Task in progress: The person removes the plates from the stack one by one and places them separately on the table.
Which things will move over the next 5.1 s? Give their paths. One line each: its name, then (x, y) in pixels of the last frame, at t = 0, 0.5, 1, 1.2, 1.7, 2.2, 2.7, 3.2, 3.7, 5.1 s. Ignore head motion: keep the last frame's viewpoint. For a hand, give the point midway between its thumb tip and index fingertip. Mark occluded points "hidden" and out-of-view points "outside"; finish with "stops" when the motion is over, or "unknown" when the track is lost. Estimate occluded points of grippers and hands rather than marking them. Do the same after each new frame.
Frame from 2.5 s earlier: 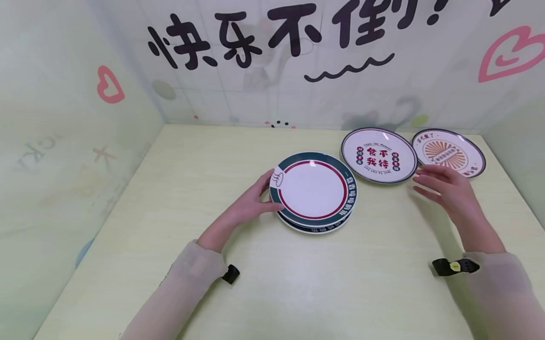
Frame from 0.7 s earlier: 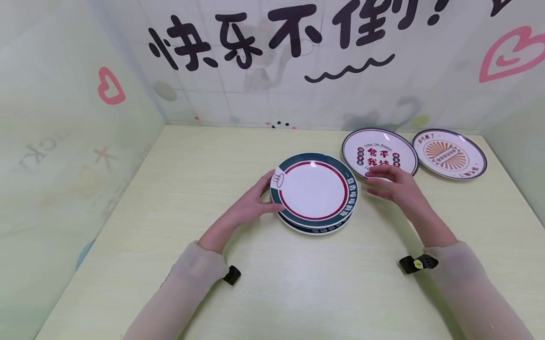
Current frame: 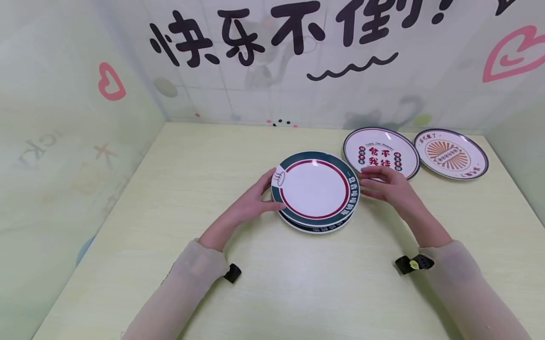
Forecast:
green-rimmed plate with red ring: (315, 188) (315, 188) (315, 189) (315, 188) (320, 190) (330, 186) (338, 182) (354, 176) (375, 173) hidden
right hand: (353, 175) (349, 176) (345, 178) (343, 179) (348, 177) (361, 175) (370, 173) (387, 170) (411, 171) unknown

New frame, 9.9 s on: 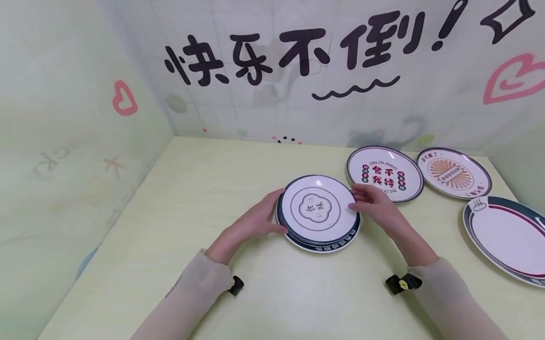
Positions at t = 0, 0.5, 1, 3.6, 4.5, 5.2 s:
white plate with flower outline: (318, 208) (318, 206) (326, 206) (415, 236) hidden (424, 243)
right hand: (342, 195) (340, 196) (347, 195) (437, 229) unknown

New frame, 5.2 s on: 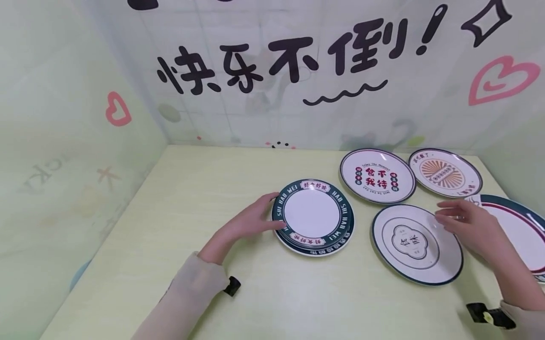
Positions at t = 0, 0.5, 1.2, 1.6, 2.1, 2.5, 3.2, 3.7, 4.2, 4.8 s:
green-rimmed HAO SHI HAO WEI plate: (313, 212) (313, 212) (310, 213) (304, 212) (294, 210) (283, 197) (265, 167) (265, 166) (271, 170) (271, 169)
left hand: (275, 208) (272, 206) (268, 204) (262, 201) (255, 197) (243, 190) (228, 173) (231, 172) (237, 177) (243, 190)
right hand: (427, 210) (348, 207) (331, 217) stops

